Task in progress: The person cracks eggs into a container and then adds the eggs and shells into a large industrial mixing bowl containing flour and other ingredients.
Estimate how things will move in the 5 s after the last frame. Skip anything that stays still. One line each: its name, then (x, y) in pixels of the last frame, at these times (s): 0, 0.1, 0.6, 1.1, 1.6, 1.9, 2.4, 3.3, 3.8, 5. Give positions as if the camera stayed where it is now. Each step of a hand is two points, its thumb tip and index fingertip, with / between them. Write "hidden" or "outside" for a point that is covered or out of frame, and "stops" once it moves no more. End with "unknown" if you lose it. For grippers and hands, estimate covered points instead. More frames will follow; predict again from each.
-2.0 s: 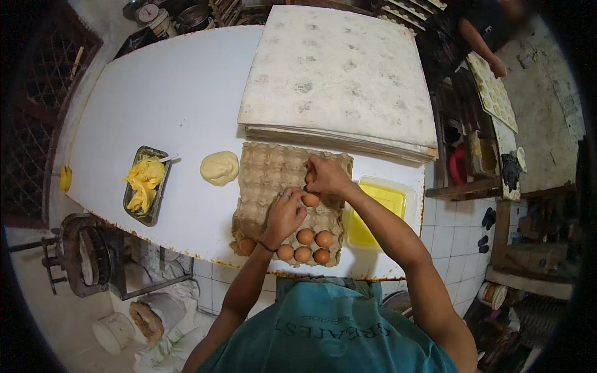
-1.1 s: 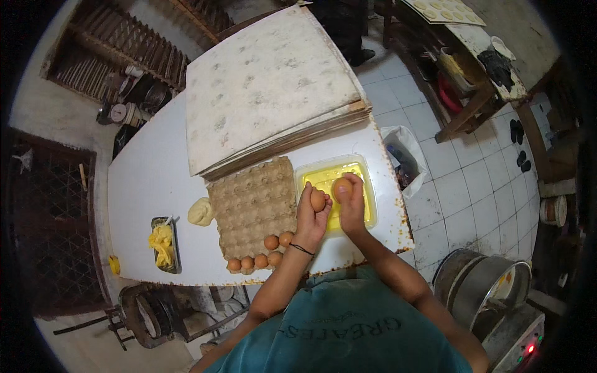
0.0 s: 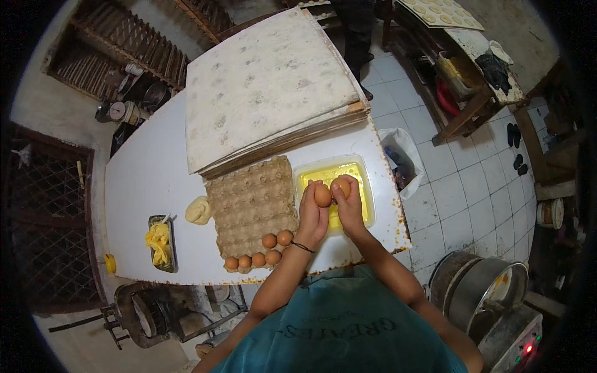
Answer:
brown egg: (340, 189) (340, 188) (347, 192) (342, 191) (345, 189) (348, 190) (345, 191) (349, 192) (356, 191) (337, 196)
brown egg: (322, 196) (322, 195) (320, 195) (323, 195) (326, 193) (323, 192) (326, 194) (317, 192) (268, 183) (272, 185)
left hand: (310, 184)/(321, 183) (308, 183)/(320, 182) (311, 183)/(321, 181) (314, 182)/(323, 179) (320, 181)/(325, 180) (318, 180)/(323, 179) (320, 182)/(325, 179) (315, 182)/(318, 178) (277, 184)/(265, 175) (338, 202)/(335, 182)
right hand: (339, 185)/(337, 181) (343, 182)/(340, 181) (352, 182)/(343, 181) (350, 182)/(343, 180) (356, 176)/(341, 182) (354, 180)/(350, 178) (355, 181)/(343, 183) (363, 180)/(349, 184) (351, 197)/(357, 184) (340, 202)/(336, 186)

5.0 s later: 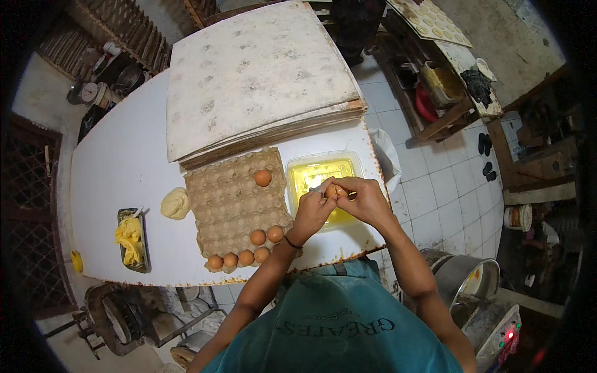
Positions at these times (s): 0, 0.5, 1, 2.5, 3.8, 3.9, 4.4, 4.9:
brown egg: (336, 191) (335, 193) (337, 185) (352, 181) (352, 179) (352, 180) (352, 181) (352, 187)
brown eggshell half: hidden hidden (327, 184) (309, 184) (326, 188) (329, 190) (332, 190) (318, 195)
left hand: (336, 198)/(332, 177) (330, 193)/(334, 179) (330, 188)/(327, 171) (313, 195)/(314, 174) (327, 204)/(325, 177) (329, 205)/(328, 177) (331, 205)/(330, 178) (318, 212)/(311, 185)
right hand: (341, 197)/(336, 181) (338, 197)/(339, 182) (345, 193)/(342, 175) (358, 196)/(360, 172) (355, 193)/(360, 171) (354, 193)/(359, 172) (356, 196)/(357, 176) (354, 195)/(350, 183)

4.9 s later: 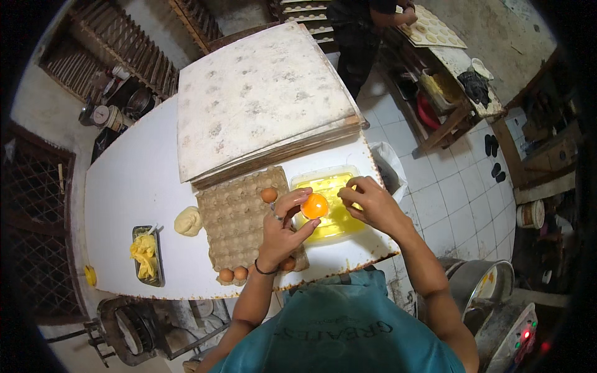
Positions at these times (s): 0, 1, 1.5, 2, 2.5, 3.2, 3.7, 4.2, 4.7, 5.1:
brown egg: (349, 199) (342, 201) (343, 202) (348, 197) (352, 194) (318, 198) (331, 204) (336, 201) (343, 200) (401, 170)
brown eggshell half: (314, 207) (323, 210) (325, 210) (297, 218) (315, 209) (304, 206) (293, 210) (294, 212) (315, 199) (323, 195)
left hand: (316, 223)/(307, 198) (322, 221)/(323, 197) (326, 220)/(330, 193) (299, 224)/(300, 206) (317, 221)/(314, 195) (304, 218)/(300, 192) (296, 227)/(288, 194) (292, 230)/(288, 192) (311, 219)/(308, 178) (322, 212)/(317, 174)
right hand: (351, 206)/(347, 195) (342, 218)/(346, 194) (346, 218)/(350, 192) (352, 211)/(356, 187) (354, 209)/(359, 184) (322, 214)/(320, 193) (334, 217)/(332, 201) (339, 219)/(345, 193) (344, 213)/(343, 194) (397, 177)/(404, 162)

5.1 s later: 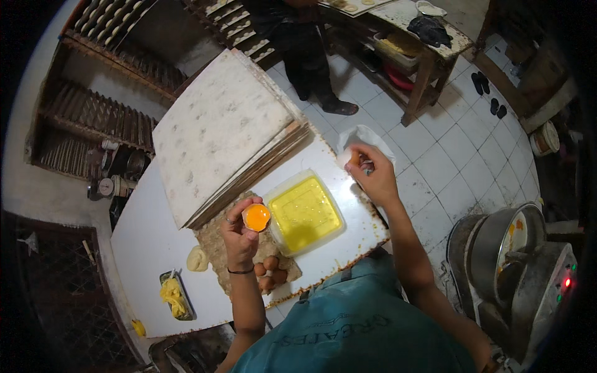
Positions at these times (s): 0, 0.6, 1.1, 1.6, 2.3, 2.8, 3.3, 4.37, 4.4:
brown egg: (247, 219) (247, 219) (247, 219) (247, 219) (247, 219) (247, 219) (256, 215) (245, 245) (247, 245)
brown egg: (237, 296) (237, 296) (237, 296) (237, 296) (237, 296) (237, 296) (238, 295) (240, 251) (241, 251)
brown eggshell half: (256, 217) (341, 204) (515, 221) (529, 214) hidden hidden hidden hidden hidden
left hand: (254, 234)/(248, 199) (341, 216)/(339, 186) (512, 225)/(519, 215) (528, 224)/(530, 220) (400, 176)/(399, 172) (272, 249)/(269, 239) (241, 299)/(237, 289) (228, 248)/(234, 243) (227, 247)/(234, 242)
right hand: (349, 168)/(352, 150) (420, 269)/(418, 269) (414, 311)/(409, 310) (422, 322)/(418, 319) (469, 294)/(464, 294) (342, 233)/(335, 221) (260, 221)/(255, 217) (240, 252)/(246, 230) (242, 252)/(248, 230)

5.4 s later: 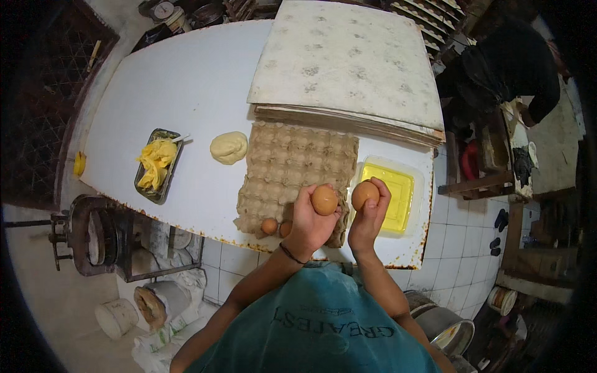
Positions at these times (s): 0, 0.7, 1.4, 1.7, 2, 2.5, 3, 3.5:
brown egg: (366, 196) (316, 193) (294, 210) (294, 210) hidden hidden hidden hidden
brown egg: (325, 200) (254, 197) (347, 211) (449, 277) (457, 327) (453, 349) (459, 346) (470, 345)
left hand: (314, 185)/(327, 187) (238, 185)/(254, 183) (341, 204)/(350, 196) (449, 278)/(451, 265) (457, 329)/(461, 320) (451, 347)/(451, 348) (463, 345)/(459, 347) (472, 344)/(470, 348)
right hand: (371, 198)/(372, 179) (313, 193)/(311, 181) (371, 227)/(376, 210) (448, 291)/(460, 277) (453, 334)/(464, 328) (454, 355)/(460, 352) (459, 350)/(459, 350) (466, 356)/(469, 356)

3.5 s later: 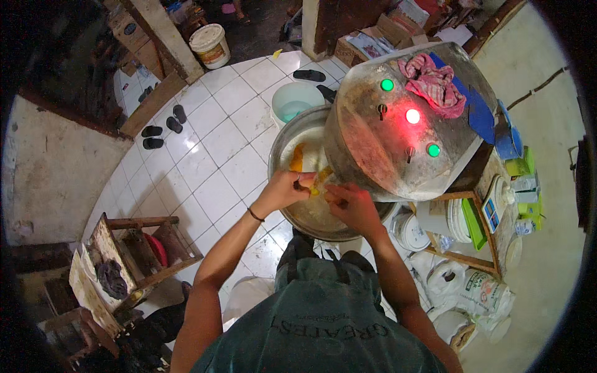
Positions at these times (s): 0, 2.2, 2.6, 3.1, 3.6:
brown egg: (307, 183) (312, 195) (286, 177) (282, 160) (292, 151)
brown eggshell half: (332, 196) (324, 208) (311, 211) (301, 199) hidden
left hand: (306, 195)/(311, 177) (311, 202)/(318, 192) (288, 175)/(296, 172) (279, 168)/(293, 156) (284, 158)/(302, 147)
right hand: (334, 206)/(329, 189) (311, 207)/(325, 192) (308, 211)/(313, 206) (300, 195)/(304, 194) (309, 164)/(304, 161)

